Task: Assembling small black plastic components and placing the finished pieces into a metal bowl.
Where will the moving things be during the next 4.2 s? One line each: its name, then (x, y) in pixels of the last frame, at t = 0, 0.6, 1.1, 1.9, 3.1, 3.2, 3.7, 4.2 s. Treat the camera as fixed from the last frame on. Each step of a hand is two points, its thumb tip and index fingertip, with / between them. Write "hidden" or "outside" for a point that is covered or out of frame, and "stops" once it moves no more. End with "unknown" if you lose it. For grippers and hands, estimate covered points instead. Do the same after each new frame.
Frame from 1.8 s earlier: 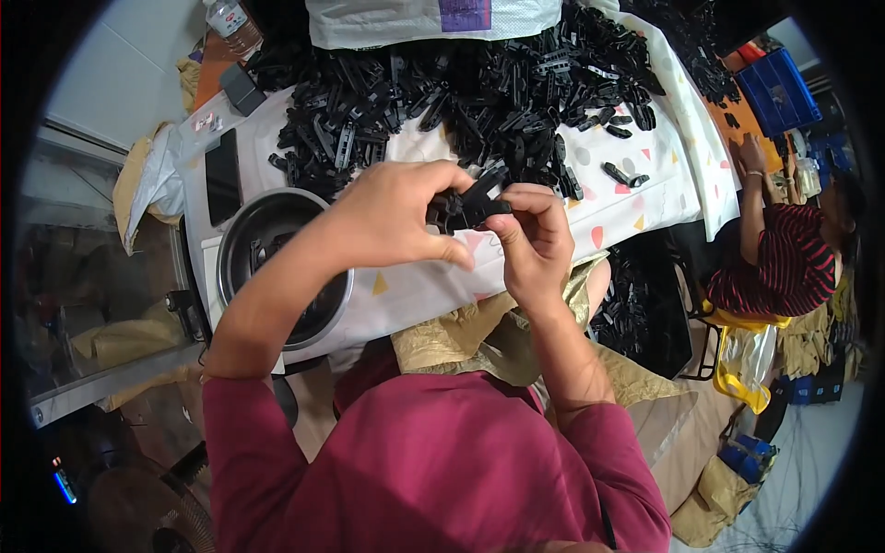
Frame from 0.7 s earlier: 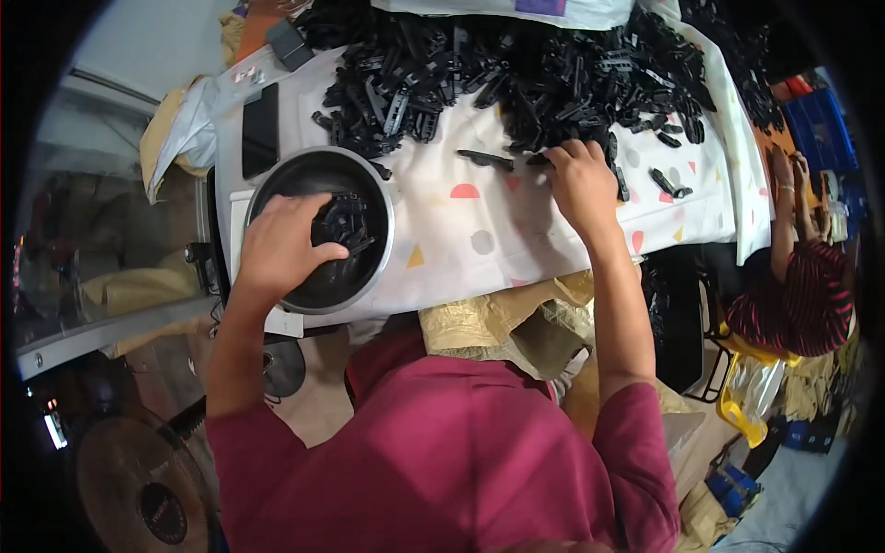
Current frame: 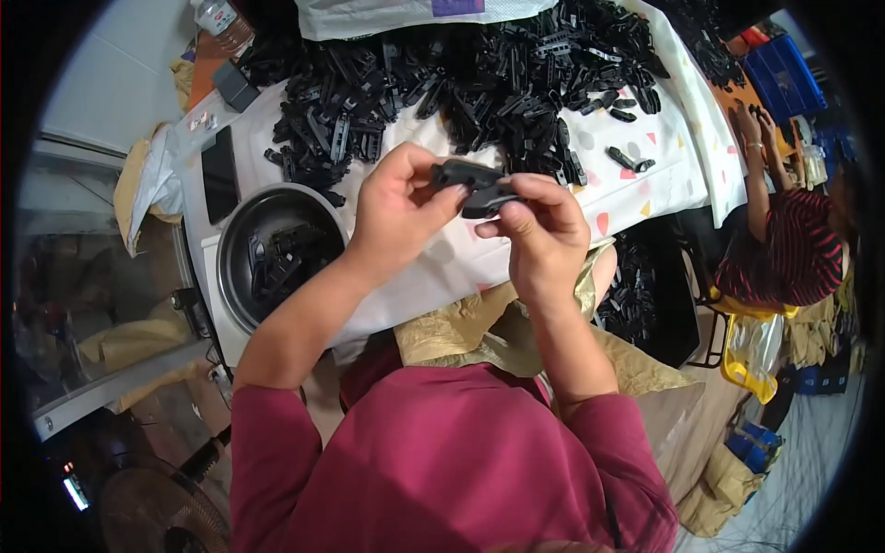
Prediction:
long black plastic clip arm: (465, 173) (445, 208) hidden hidden hidden hidden hidden hidden
short black plastic clip piece: (488, 202) (452, 226) hidden hidden hidden hidden hidden hidden
short black plastic clip piece: hidden hidden (520, 191) (457, 205) hidden hidden hidden hidden
long black plastic clip arm: hidden hidden hidden hidden hidden (440, 120) (450, 153) (472, 177)
short black plastic clip piece: hidden hidden hidden hidden hidden (495, 162) (474, 177) (468, 203)
left hand: (462, 193)/(451, 175) (442, 238)/(441, 197) (452, 104)/(442, 112) (437, 201)/(419, 184) (455, 119)/(436, 111) (445, 128)/(437, 131) (454, 143)/(455, 137) (450, 223)/(459, 178)
right hand: (511, 207)/(515, 184) (458, 241)/(482, 213) (512, 196)/(529, 188) (475, 218)/(482, 205) (492, 179)/(505, 174) (504, 174)/(514, 170) (498, 183)/(499, 162) (479, 206)/(491, 169)

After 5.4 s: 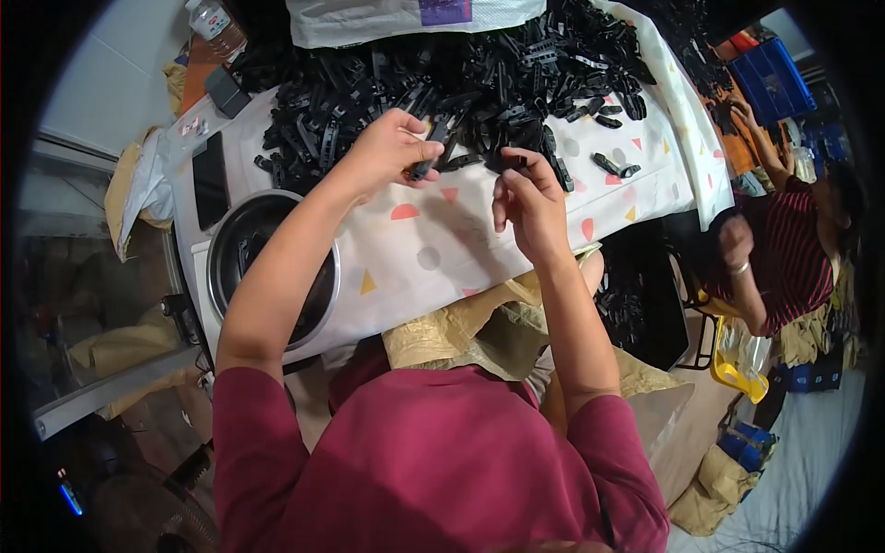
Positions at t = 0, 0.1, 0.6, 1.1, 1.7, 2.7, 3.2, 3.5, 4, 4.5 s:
long black plastic clip arm: (429, 152) (432, 154) (436, 193) (445, 197) hidden hidden hidden hidden hidden hidden
short black plastic clip piece: (509, 163) (498, 167) (444, 211) (451, 218) hidden hidden hidden hidden hidden hidden
long black plastic clip arm: hidden hidden hidden hidden (442, 151) (441, 143) (479, 181) (419, 210) hidden hidden
short black plastic clip piece: hidden hidden hidden hidden (470, 165) (496, 180) (480, 200) (433, 218) hidden hidden
left hand: (439, 149)/(426, 143) (437, 150)/(430, 147) (446, 176)/(448, 187) (444, 245)/(446, 191) (447, 163)/(437, 147) (453, 153)/(442, 150) (471, 210)/(471, 176) (418, 238)/(412, 200) (351, 169)/(345, 152) (452, 126)/(444, 128)
right hand: (510, 177)/(500, 155) (509, 177)/(499, 155) (469, 225)/(462, 204) (465, 219)/(481, 194) (482, 172)/(484, 164) (512, 182)/(509, 164) (493, 207)/(500, 189) (449, 222)/(452, 191) (465, 139)/(467, 129) (485, 174)/(489, 159)

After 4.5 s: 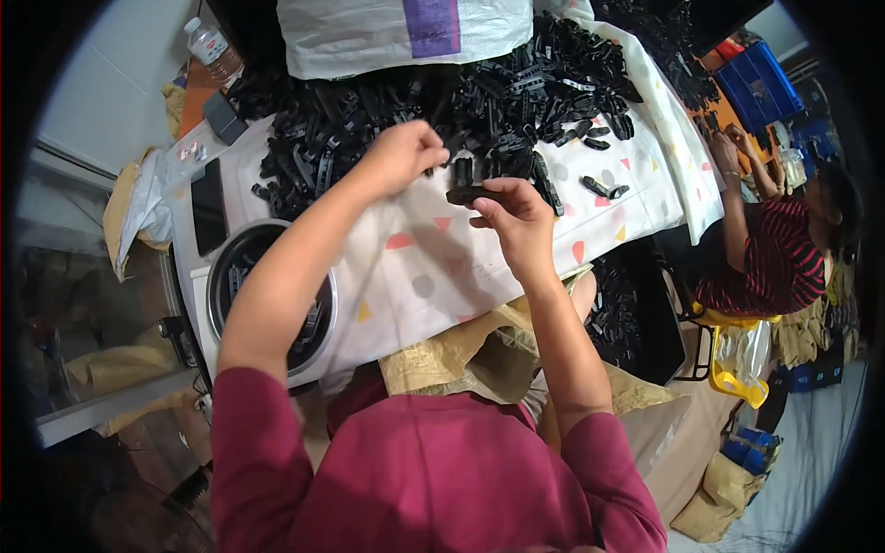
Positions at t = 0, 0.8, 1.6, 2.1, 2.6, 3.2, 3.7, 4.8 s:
long black plastic clip arm: (434, 163) (433, 231) hidden hidden hidden hidden hidden hidden
short black plastic clip piece: (469, 195) (446, 238) hidden hidden hidden hidden hidden hidden
long black plastic clip arm: hidden hidden hidden (379, 172) (425, 214) (405, 207) (399, 169) (431, 229)
short black plastic clip piece: hidden hidden (455, 184) (459, 200) (434, 236) hidden hidden hidden
short black plastic clip piece: hidden hidden hidden hidden hidden hidden (503, 212) (463, 277)
left hand: (443, 154)/(435, 156) (428, 247)/(445, 217) (407, 154)/(411, 134) (399, 181)/(392, 180) (435, 229)/(436, 210) (414, 235)/(424, 195) (425, 190)/(415, 175) (466, 282)/(459, 248)
right hand: (476, 201)/(480, 186) (449, 250)/(466, 223) (459, 194)/(465, 178) (474, 193)/(474, 190) (453, 241)/(461, 229) (474, 268)/(493, 230) (499, 219)/(514, 214) (484, 283)/(491, 274)

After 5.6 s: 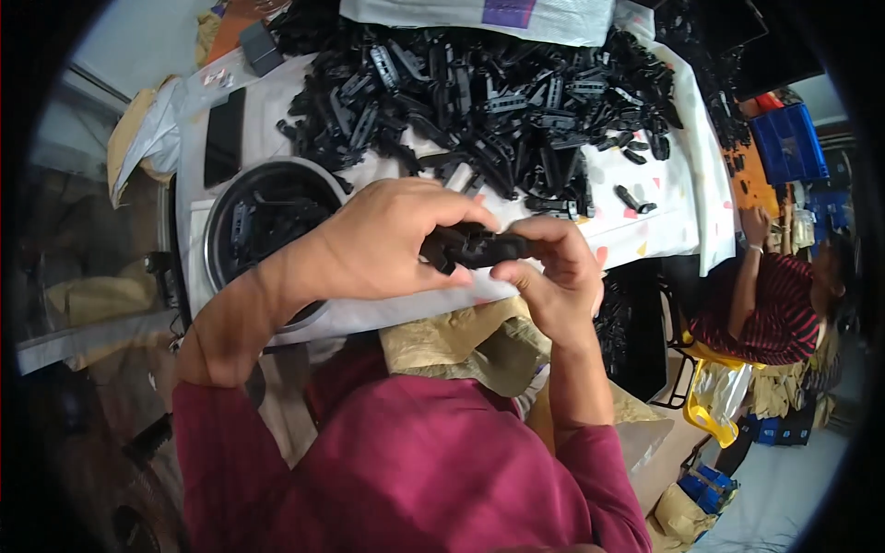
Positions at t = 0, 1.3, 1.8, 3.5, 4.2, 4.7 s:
long black plastic clip arm: hidden (475, 197) (519, 258) (484, 181) (487, 217) hidden
short black plastic clip piece: hidden (521, 230) (504, 274) hidden hidden hidden
long black plastic clip arm: hidden hidden hidden (497, 195) (523, 240) (494, 255)
short black plastic clip piece: hidden hidden hidden (550, 252) (497, 271) (499, 267)
left hand: (455, 277)/(476, 222) (454, 159)/(472, 170) (501, 302)/(516, 240) (508, 200)/(489, 186) (524, 269)/(509, 241) (480, 284)/(487, 244)
right hand: (487, 280)/(514, 225) (514, 244)/(528, 229) (508, 289)/(540, 268) (559, 261)/(557, 245) (521, 277)/(526, 265) (497, 277)/(516, 245)

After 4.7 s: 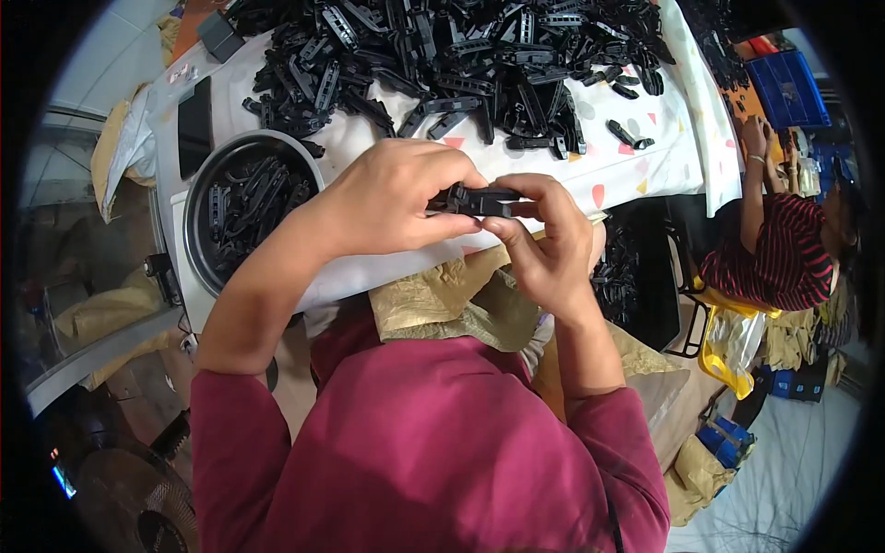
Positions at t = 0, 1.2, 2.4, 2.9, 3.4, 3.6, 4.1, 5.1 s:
long black plastic clip arm: hidden (436, 127) (476, 162) (471, 194) (409, 118) (407, 114) (401, 101) hidden
short black plastic clip piece: hidden (509, 154) (473, 187) (475, 202) hidden hidden hidden hidden
long black plastic clip arm: hidden hidden hidden hidden hidden hidden (431, 132) (473, 147)
left hand: (464, 228)/(467, 183) (437, 124)/(428, 119) (477, 220)/(475, 147) (448, 216)/(463, 181) (422, 136)/(423, 110) (447, 127)/(436, 112) (435, 117)/(429, 112) (473, 194)/(455, 142)
right hand: (484, 219)/(501, 182) (514, 165)/(513, 149) (515, 154)/(495, 169) (467, 220)/(481, 166) (545, 178)/(563, 155) (563, 153)/(575, 137) (537, 160)/(546, 130) (483, 188)/(517, 148)

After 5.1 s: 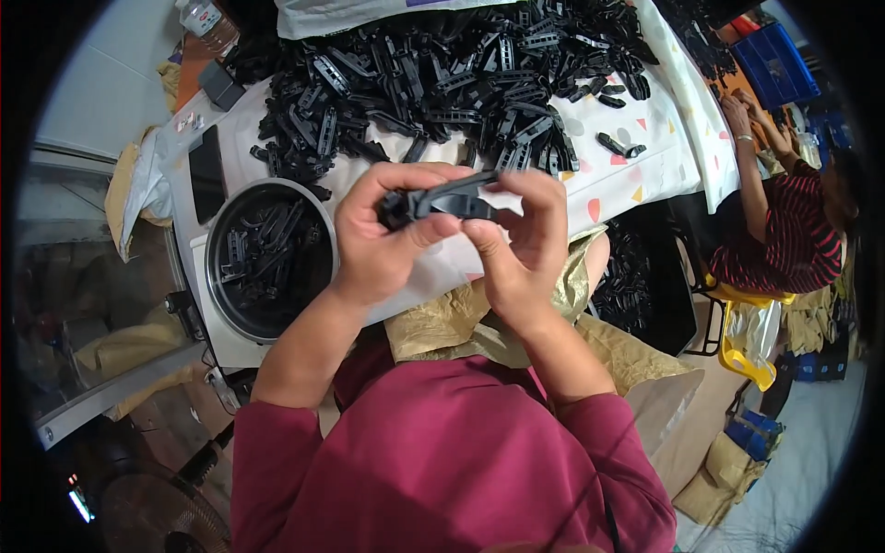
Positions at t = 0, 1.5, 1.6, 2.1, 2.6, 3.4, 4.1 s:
long black plastic clip arm: hidden (445, 139) (458, 137) (475, 166) (453, 189) hidden hidden
short black plastic clip piece: hidden (489, 160) (460, 168) (480, 184) (459, 219) hidden hidden
long black plastic clip arm: hidden hidden hidden hidden hidden (410, 213) (440, 192)
short black plastic clip piece: hidden hidden hidden hidden hidden (565, 145) (508, 204)
left hand: (457, 231)/(438, 184) (441, 117)/(443, 132) (435, 107)/(455, 124) (425, 182)/(464, 150) (438, 244)/(457, 191) (399, 209)/(406, 211) (433, 205)/(438, 184)
right hand: (470, 221)/(498, 180) (492, 180)/(511, 170) (482, 184)/(495, 172) (486, 212)/(517, 205) (455, 241)/(491, 203) (563, 154)/(572, 151) (513, 189)/(514, 162)

